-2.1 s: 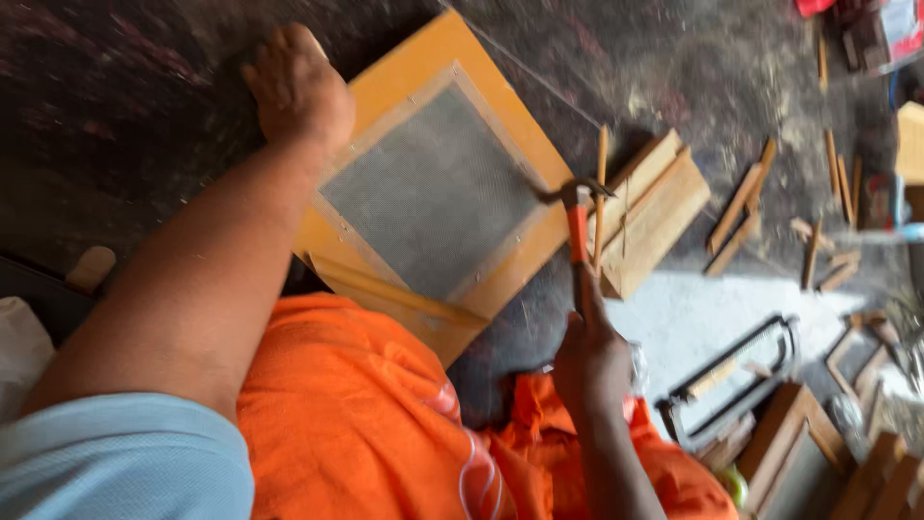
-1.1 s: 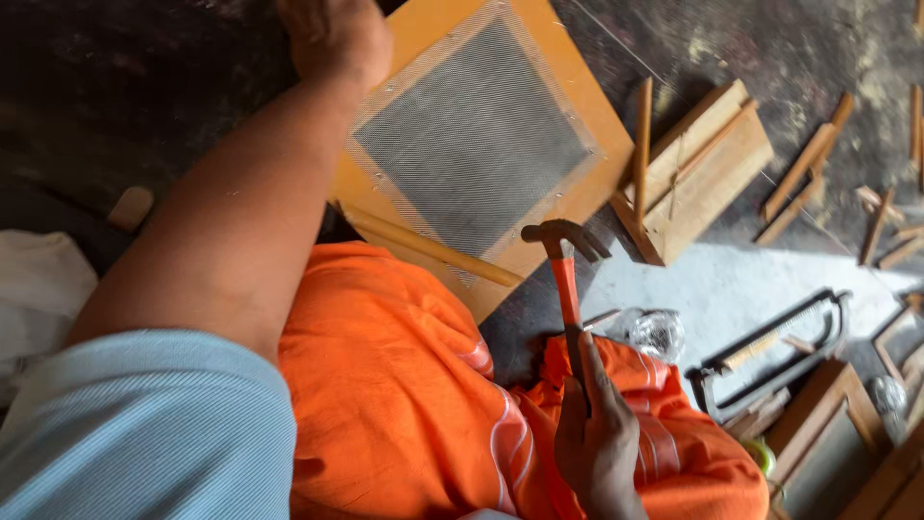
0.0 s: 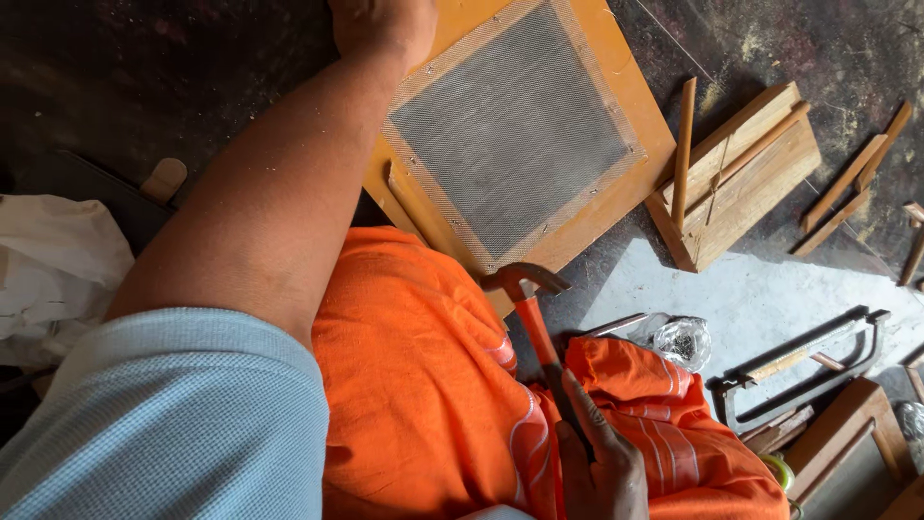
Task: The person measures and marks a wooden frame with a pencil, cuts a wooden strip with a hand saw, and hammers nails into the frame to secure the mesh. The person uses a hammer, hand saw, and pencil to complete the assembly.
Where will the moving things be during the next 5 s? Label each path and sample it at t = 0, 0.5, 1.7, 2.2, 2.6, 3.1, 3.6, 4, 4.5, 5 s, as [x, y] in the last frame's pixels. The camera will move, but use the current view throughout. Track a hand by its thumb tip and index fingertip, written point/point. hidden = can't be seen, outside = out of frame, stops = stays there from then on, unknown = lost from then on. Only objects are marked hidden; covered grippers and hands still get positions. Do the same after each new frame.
claw hammer with orange and black handle: [546, 354] [509, 298] [431, 176] [570, 259] [580, 369] [550, 365] [550, 365] [550, 365] [550, 365] [557, 373]
mitred wooden beading strip: [684, 153] [684, 153] [684, 153] [684, 153] [684, 153] [695, 146] [644, 88] [582, 67] [586, 78] [586, 78]
left hand: outside outside outside outside outside outside outside outside outside [632, 122]/[632, 118]
right hand: [564, 422]/[571, 371] [532, 360]/[532, 311] [471, 262]/[467, 205] [575, 333]/[566, 317] [559, 412]/[546, 433] [640, 204]/[682, 204] [664, 163]/[667, 136] [628, 128]/[618, 102] [686, 225]/[686, 218] [521, 410]/[535, 401]

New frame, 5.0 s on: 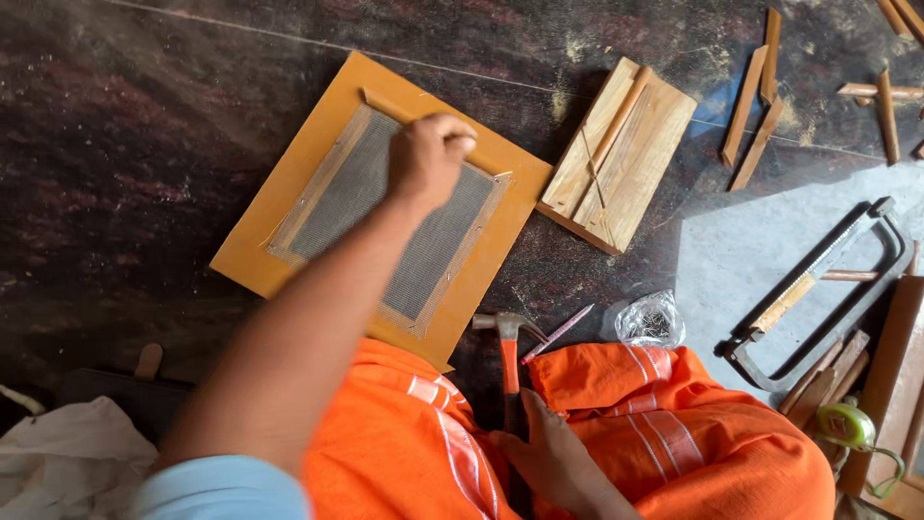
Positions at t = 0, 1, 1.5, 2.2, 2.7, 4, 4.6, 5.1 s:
claw hammer with orange and black handle: [511, 390] [529, 187] [516, 207] [575, 267] [562, 274] stops
left hand: [462, 138]/[461, 134] [470, 155]/[470, 151] [471, 155]/[471, 148] [472, 158]/[474, 156] stops
right hand: [495, 438]/[514, 422] [536, 260]/[550, 200] [530, 258]/[537, 200] [580, 327]/[591, 281] [569, 330]/[578, 284] stops

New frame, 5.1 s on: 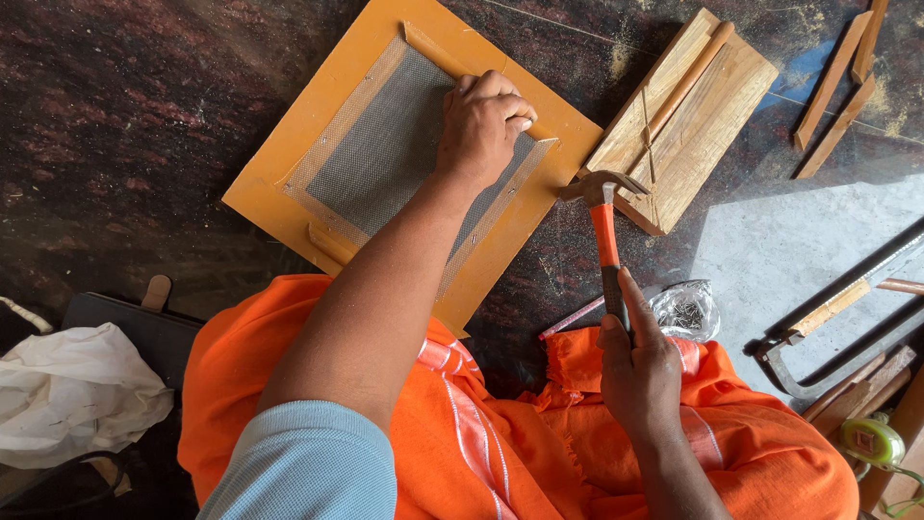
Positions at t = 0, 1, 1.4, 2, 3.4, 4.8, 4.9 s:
claw hammer with orange and black handle: [608, 261] [593, 165] [662, 163] [580, 189] [839, 322] [665, 256] [629, 247]
mitred wooden beading strip: [469, 75] [464, 74] [461, 77] [464, 77] [526, 140] [454, 80] [447, 82]
left hand: [526, 121]/[527, 119] [510, 114]/[519, 60] [508, 111]/[517, 65] [498, 106]/[518, 56] [693, 325]/[686, 324] [411, 25]/[412, 22] [412, 23]/[413, 21]
right hand: [608, 324]/[627, 277] [581, 246]/[600, 186] [610, 241]/[642, 182] [592, 255]/[613, 190] [797, 390]/[840, 339] [646, 328]/[677, 274] [619, 317]/[645, 263]

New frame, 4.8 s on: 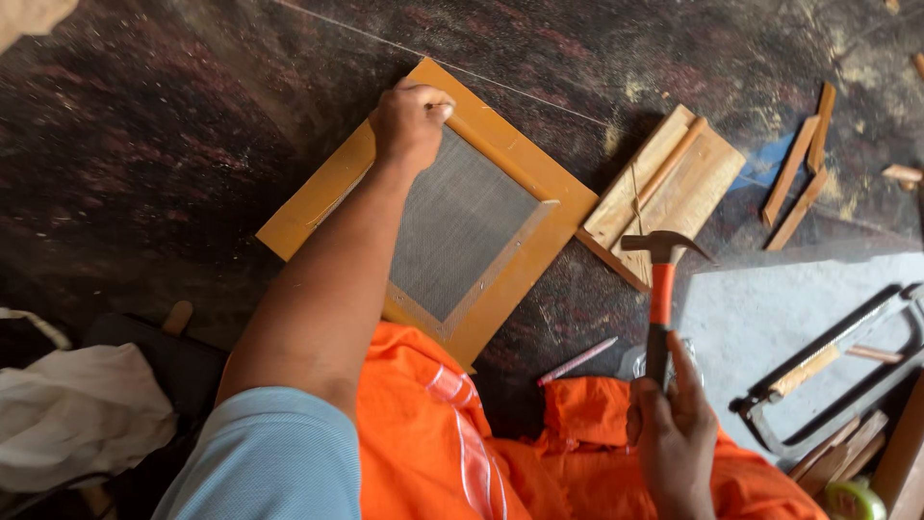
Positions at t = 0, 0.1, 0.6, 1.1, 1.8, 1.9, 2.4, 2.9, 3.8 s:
claw hammer with orange and black handle: [660, 318] [630, 307] [507, 169] [479, 129] [503, 158] [514, 168] [519, 184] [515, 142] [494, 131]
mitred wooden beading strip: [491, 152] [483, 153] [476, 144] [465, 140] [472, 132] [475, 139] [471, 137] [470, 137] [463, 134]
left hand: [444, 108]/[445, 105] [444, 106]/[445, 105] [445, 109]/[447, 108] [444, 108]/[445, 107] [431, 97]/[432, 83] [429, 93]/[430, 79] [430, 94]/[433, 92] [429, 96]/[430, 94] [425, 95]/[428, 98]
right hand: [647, 383]/[670, 335] [623, 371]/[643, 323] [515, 230]/[525, 178] [491, 199]/[494, 147] [512, 218]/[516, 168] [521, 223]/[528, 174] [527, 240]/[539, 197] [524, 204]/[537, 154] [504, 198]/[512, 145]

